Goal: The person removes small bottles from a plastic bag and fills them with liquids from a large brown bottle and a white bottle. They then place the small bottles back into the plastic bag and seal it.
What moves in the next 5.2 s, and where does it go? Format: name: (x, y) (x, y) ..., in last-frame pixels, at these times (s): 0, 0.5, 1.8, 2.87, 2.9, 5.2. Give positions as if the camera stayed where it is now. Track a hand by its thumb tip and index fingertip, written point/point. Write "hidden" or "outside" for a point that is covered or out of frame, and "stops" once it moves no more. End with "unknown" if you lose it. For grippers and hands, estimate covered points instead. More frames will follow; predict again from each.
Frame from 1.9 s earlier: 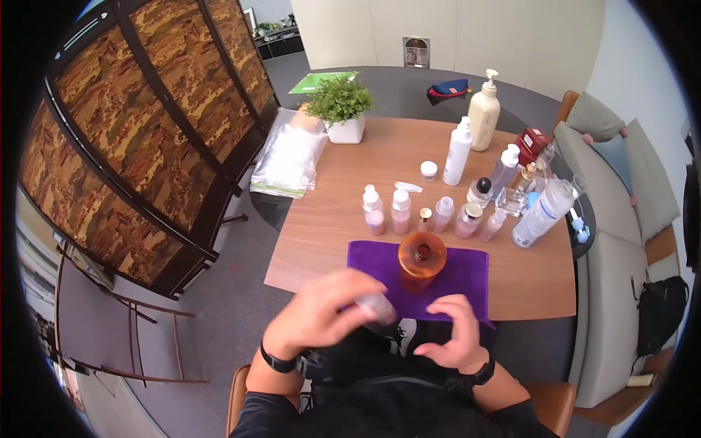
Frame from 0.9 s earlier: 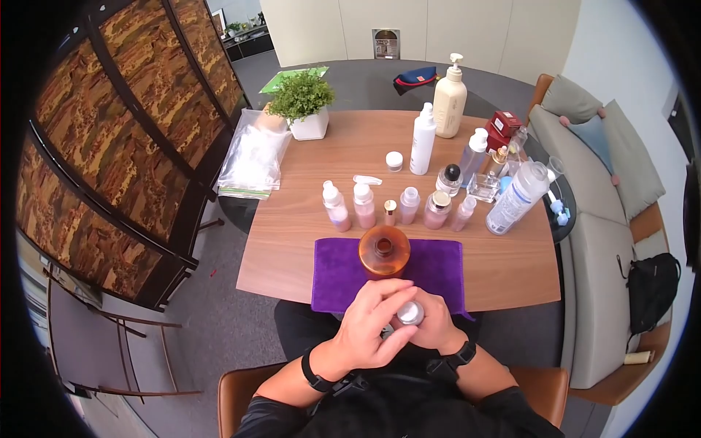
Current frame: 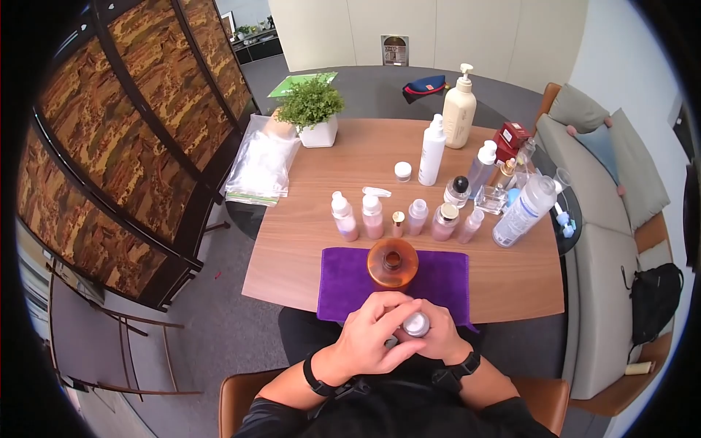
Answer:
large amber bottle: (392, 266) (392, 266) (392, 266) (404, 273) stops
small clear bottle with label: (412, 328) (411, 328) (429, 309) (454, 273) stops
small translucent bottle cap: (416, 323) (415, 324) (360, 266) (353, 265) stops
left hand: (424, 341)/(419, 302) (432, 339)/(419, 302) (363, 276)/(356, 256) (406, 301)/(381, 252) stops
right hand: (390, 333)/(402, 312) (394, 333)/(403, 316) (409, 325)/(417, 303) (442, 293)/(441, 247) (442, 293)/(440, 247) (456, 290)/(435, 248)

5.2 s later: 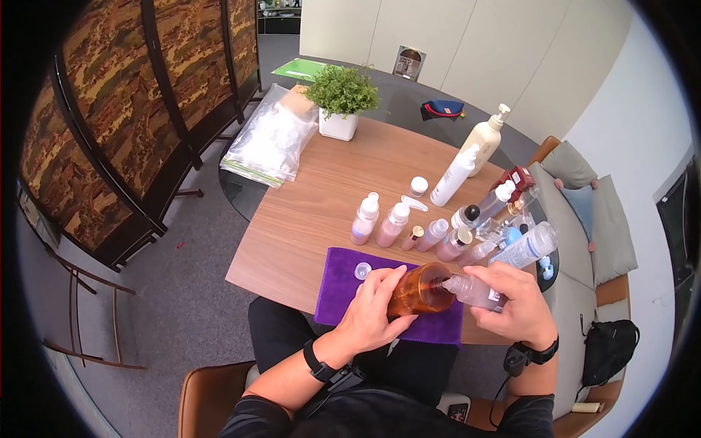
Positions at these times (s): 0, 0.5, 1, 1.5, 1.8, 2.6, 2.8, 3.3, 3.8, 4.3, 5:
large amber bottle: (422, 290) (422, 290) (422, 290) (422, 290) (422, 291) (417, 289) (414, 287) (409, 287) stops
small clear bottle with label: (475, 292) (475, 292) (476, 292) (475, 291) (476, 291) (469, 282) (463, 278) (453, 278) (449, 278) (450, 279) (457, 284)
right hand: (476, 311)/(468, 270) (477, 311)/(469, 271) (479, 310)/(471, 272) (479, 310)/(472, 272) (481, 310)/(471, 272) (476, 303)/(463, 266) (474, 299)/(457, 264) (465, 297)/(453, 266) (463, 298)/(453, 268) (464, 297)/(446, 263) (456, 309)/(447, 271)

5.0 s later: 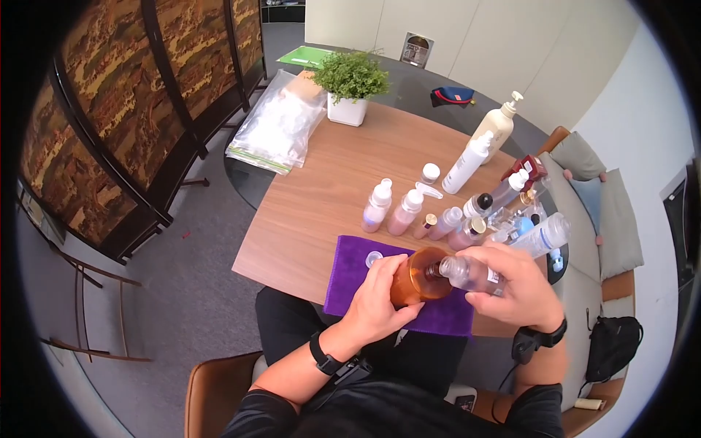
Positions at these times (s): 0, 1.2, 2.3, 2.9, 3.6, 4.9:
small clear bottle with label: (472, 275) (432, 322) (308, 248) (284, 190) stops
small translucent bottle cap: (375, 258) (394, 319) (288, 229) (276, 169) stops
small frosted spray bottle: (376, 212) (376, 212) (376, 212) (376, 212) (376, 212) (419, 339)
white spray nozzle top: (383, 189) (383, 189) (383, 189) (383, 189) (383, 189) (419, 326)
left hand: (417, 303)/(407, 254) (396, 326)/(392, 304) (295, 240)/(281, 193) (284, 186)/(257, 145) (380, 220)/(367, 170) (420, 344)/(436, 300)
right hand: (471, 300)/(463, 261) (426, 337)/(432, 306) (412, 338)/(424, 316) (418, 321)/(425, 314) (404, 315)/(454, 259) (391, 349)/(402, 316)

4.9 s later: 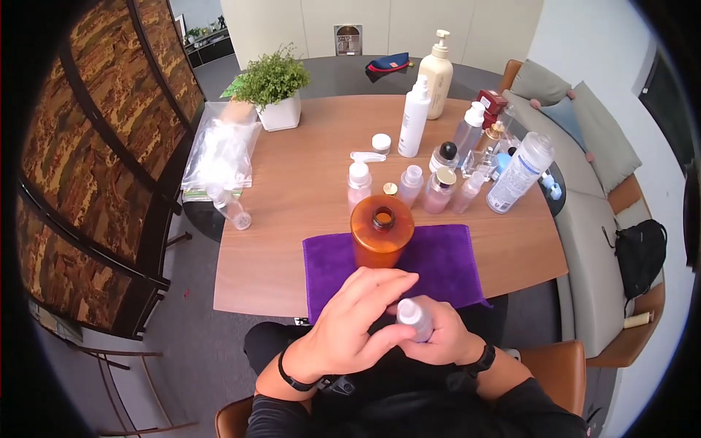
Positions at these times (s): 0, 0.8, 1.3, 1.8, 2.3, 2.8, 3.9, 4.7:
large amber bottle: (380, 232) (380, 232) (380, 232) (380, 232) (380, 232) (386, 237) (393, 243) (391, 242)
small frosted spray bottle: (419, 325) (396, 331) (395, 329) (419, 318) (437, 305) (444, 253) (440, 223) (432, 223)
white spray nozzle top: (409, 311) (377, 325) (372, 322) (327, 253) (332, 244) (321, 247) stops
left hand: (415, 332)/(413, 277) (412, 356)/(394, 271) (396, 362)/(393, 273) (335, 264)/(323, 244) (331, 260)/(328, 232) (394, 273)/(350, 213) (396, 283)/(358, 221) (397, 282)/(355, 222)
right hand: (393, 344)/(391, 305) (379, 345)/(380, 313) (376, 344)/(377, 309) (393, 336)/(396, 309) (409, 324)/(419, 295) (435, 284)/(433, 227) (443, 256)/(430, 206) (444, 251)/(433, 203)

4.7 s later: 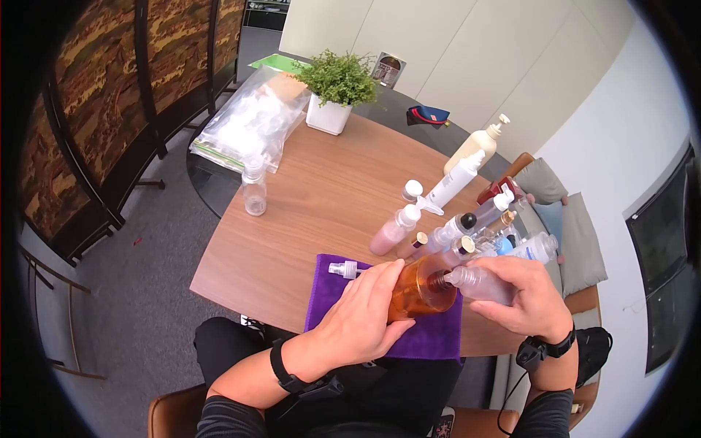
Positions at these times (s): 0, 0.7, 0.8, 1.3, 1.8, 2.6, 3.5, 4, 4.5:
small frosted spray bottle: (481, 285) (482, 284) (482, 284) (483, 282) (484, 281) (484, 275) (462, 270) stops
left hand: (407, 324)/(403, 260) (408, 324)/(403, 260) (408, 323)/(403, 259) (408, 324)/(402, 259) (408, 324)/(402, 260) (406, 324)/(400, 258) (397, 316)/(386, 259) stops
right hand: (471, 309)/(475, 267) (473, 310)/(477, 268) (474, 309)/(477, 268) (477, 308)/(479, 267) (479, 307)/(480, 267) (490, 300)/(483, 262) (484, 282)/(479, 252) stops

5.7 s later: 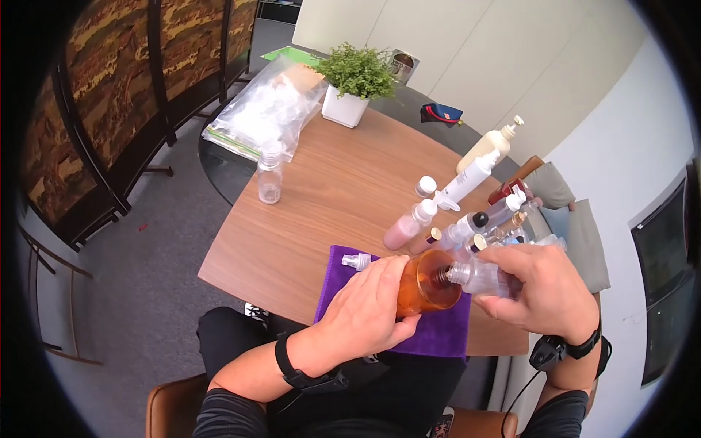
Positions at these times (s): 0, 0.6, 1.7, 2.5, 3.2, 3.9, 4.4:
small frosted spray bottle: (482, 278) (463, 336) (428, 350) (312, 186) (295, 194) (343, 190) (343, 190)
white spray nozzle top: (357, 261) (364, 262) (412, 346) (283, 168) (311, 163) (338, 159) (338, 159)
small pink bottle with white pump: (411, 224) (411, 224) (411, 224) (411, 224) (411, 224) (411, 224) (363, 252)
left hand: (412, 311)/(408, 254) (352, 285)/(368, 243) (412, 365)/(433, 328) (294, 209)/(300, 122) (301, 183)/(318, 121) (410, 220)/(432, 163) (387, 268)/(349, 170)
right hand: (483, 302)/(482, 263) (452, 355)/(440, 318) (404, 374)/(404, 330) (411, 374)/(409, 339) (415, 372)/(412, 338) (415, 365)/(415, 338) (415, 363)/(417, 334)

